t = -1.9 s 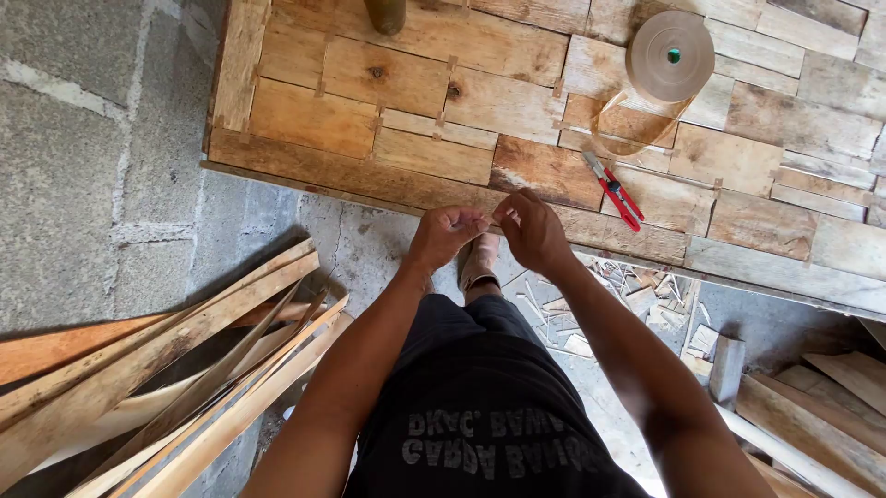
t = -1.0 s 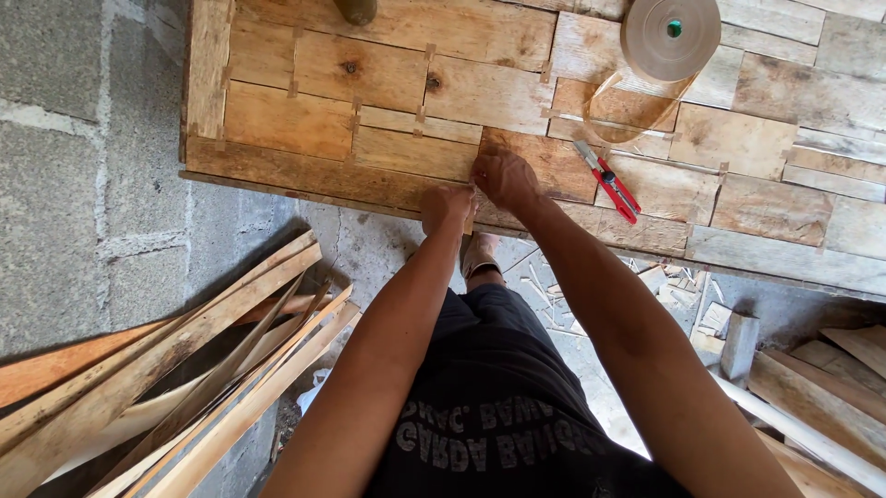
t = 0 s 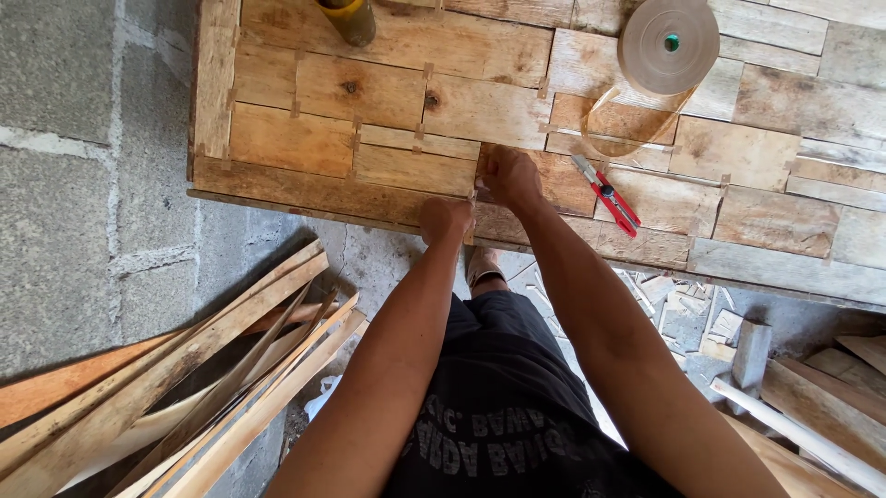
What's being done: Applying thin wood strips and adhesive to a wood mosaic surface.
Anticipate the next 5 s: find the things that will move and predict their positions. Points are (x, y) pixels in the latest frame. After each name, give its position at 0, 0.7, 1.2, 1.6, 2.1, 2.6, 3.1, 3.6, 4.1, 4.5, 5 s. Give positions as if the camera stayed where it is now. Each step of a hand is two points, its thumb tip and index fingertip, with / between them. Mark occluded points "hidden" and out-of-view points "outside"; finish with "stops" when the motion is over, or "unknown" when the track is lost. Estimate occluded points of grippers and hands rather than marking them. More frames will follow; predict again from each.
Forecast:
red utility knife: (608, 194) (608, 194) (608, 194) (611, 204) (597, 214) (512, 222) (511, 225) (512, 231) (595, 214) (601, 205) (604, 211)
short strip of brown paper tape: (472, 212) (473, 207) (475, 207) (473, 208) (474, 215) (467, 219) (467, 220) (467, 223) (419, 243) (370, 282) (363, 295)
left hand: (474, 199)/(464, 223) (480, 197)/(460, 227) (480, 199)/(466, 227) (462, 210)/(454, 221) (471, 209)/(467, 211) (464, 207)/(469, 211) (466, 207)/(469, 210) (464, 208)/(469, 211) (416, 219)/(417, 221) (355, 266)/(361, 267) (345, 279)/(358, 282)
right hand: (482, 175)/(494, 170) (472, 201)/(489, 169) (476, 203)/(491, 168) (573, 200)/(594, 181) (592, 217)/(598, 211) (511, 228)/(513, 218) (512, 231)/(514, 221) (509, 235)/(506, 217) (589, 219)/(594, 212) (559, 216)/(578, 204) (469, 204)/(487, 197)

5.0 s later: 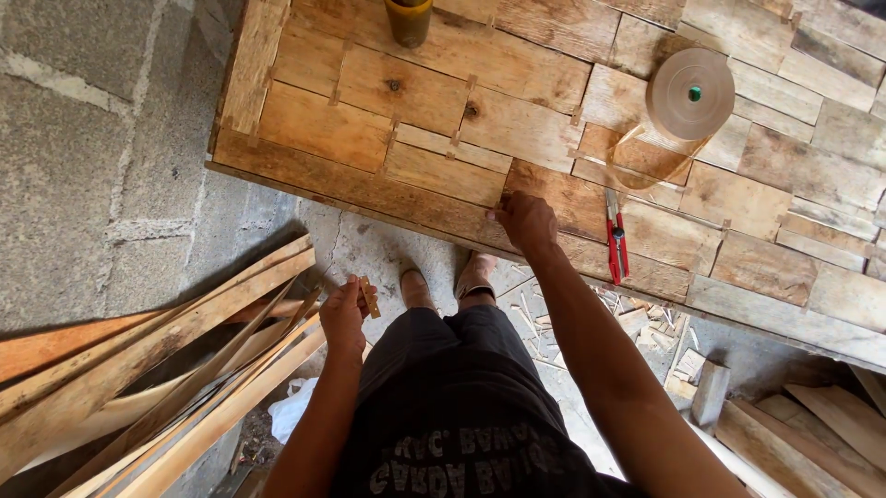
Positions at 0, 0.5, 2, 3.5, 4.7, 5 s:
short strip of brown paper tape: (368, 296) (386, 285) (489, 127) (421, 23) outside (444, 17)
left hand: (353, 278)/(364, 282) (373, 267)/(379, 268) (490, 141)/(485, 134) (443, 17)/outside (433, 22)/(434, 35) (451, 40)/(453, 47)
right hand: (486, 217)/(502, 212) (485, 210)/(513, 212) (496, 137)/(498, 132) outside outside outside

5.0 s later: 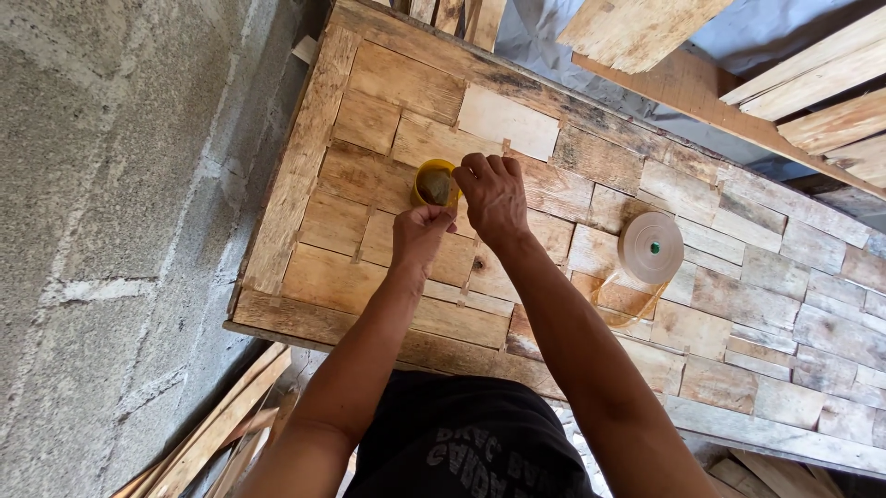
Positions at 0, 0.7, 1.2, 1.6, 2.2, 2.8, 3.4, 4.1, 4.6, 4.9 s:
short strip of brown paper tape: (451, 198) (452, 197) (441, 211) (431, 254) (541, 301) (557, 325) (546, 342) (523, 315) stops
left hand: (454, 211)/(455, 214) (455, 219)/(456, 222) (445, 224)/(445, 228) (436, 263)/(433, 264) (533, 317)/(527, 323) (547, 339)/(548, 339) (545, 345)/(534, 334) (522, 308)/(519, 326) stops
right hand: (471, 183)/(461, 178) (491, 166)/(476, 135) (435, 177)/(456, 162) (488, 185)/(486, 196) (573, 281)/(570, 261) (571, 314)/(570, 296) (561, 340)/(560, 317) (528, 303)/(531, 282) (524, 298)/(523, 283) (526, 297)/(536, 280)

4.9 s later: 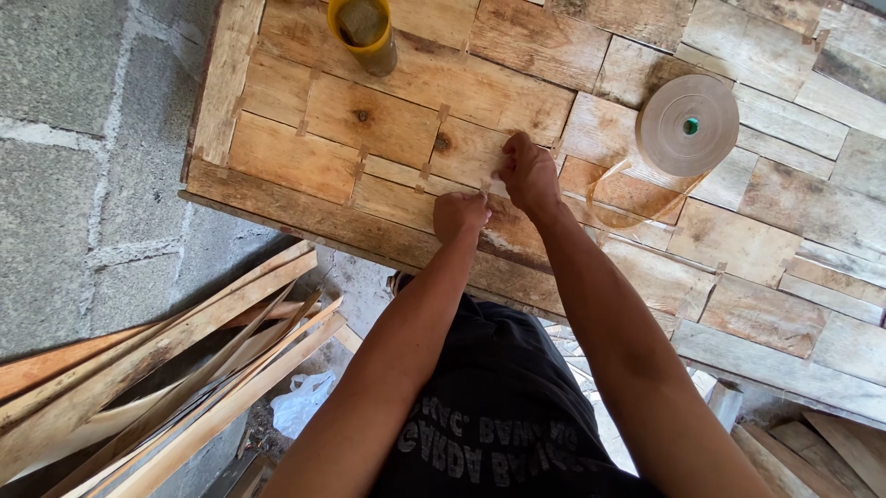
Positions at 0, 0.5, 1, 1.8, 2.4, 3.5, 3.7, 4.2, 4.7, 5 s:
red utility knife: (589, 271) (589, 271) (589, 271) (610, 287) (551, 246) (518, 227) (516, 227) (512, 226) stops
short strip of brown paper tape: (486, 194) (485, 195) (485, 199) (480, 204) (477, 207) (469, 216) stops
right hand: (492, 175)/(506, 154) (485, 182)/(508, 163) (489, 193)/(505, 163) (583, 287)/(603, 279) (533, 245)/(542, 235) (511, 233)/(518, 222) (511, 232)/(517, 223) (503, 230)/(515, 224) (500, 230)/(512, 223) (501, 238)/(511, 229)

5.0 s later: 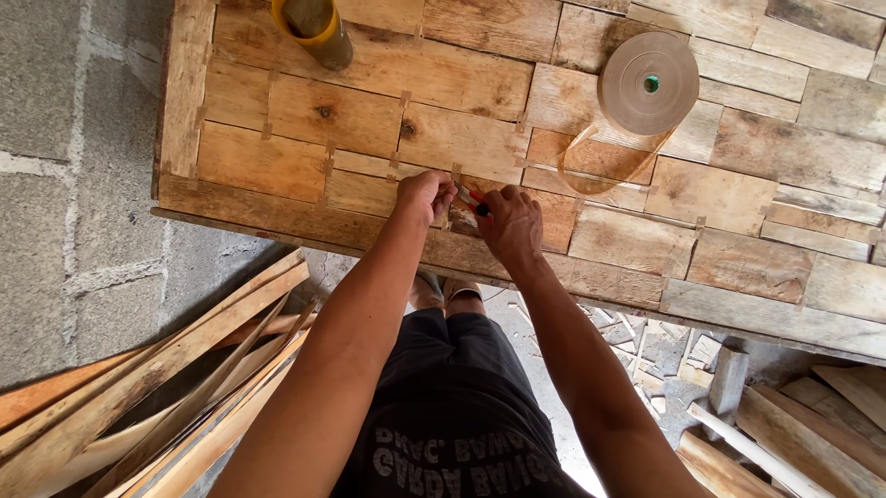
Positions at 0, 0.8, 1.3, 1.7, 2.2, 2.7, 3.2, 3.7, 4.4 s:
red utility knife: (483, 209) (561, 243) stops
left hand: (447, 177)/(451, 182) (450, 198)/(453, 196) (455, 196)/(458, 194) (451, 182)/(454, 203) (449, 189)/(449, 206) (451, 190)/(453, 207) (443, 188)/(451, 200) (448, 195)/(451, 202) (452, 198)/(457, 203)
right hand: (476, 216)/(485, 206) (520, 221)/(522, 219) (456, 185)/(456, 186) (451, 179)/(453, 179) (450, 180)/(455, 180) (454, 177)/(471, 174) (453, 181)/(470, 175) (455, 182)/(472, 176) (561, 253)/(572, 245)

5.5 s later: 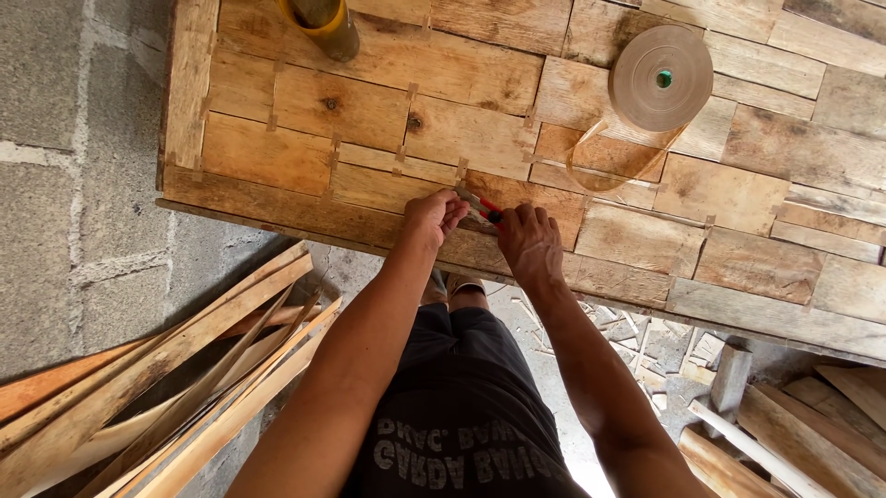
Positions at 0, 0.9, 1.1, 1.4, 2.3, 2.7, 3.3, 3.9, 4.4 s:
red utility knife: (494, 216) (490, 222) (491, 222) (548, 227) (559, 229) stops
left hand: (452, 189)/(458, 195) (454, 191)/(457, 196) (448, 188)/(450, 196) (391, 184)/(389, 190) (381, 200)/(345, 175) (378, 198)/(345, 171) (370, 193)/(344, 168) (369, 198)/(345, 173) (402, 203)/(348, 171)
right hand: (501, 225)/(508, 216) (496, 227)/(502, 225) (502, 228)/(505, 225) (552, 237)/(555, 229) (422, 129)/(417, 121) (487, 103)/(461, 110) (493, 91)/(459, 96) (480, 93)/(449, 108) (471, 122)/(440, 133)

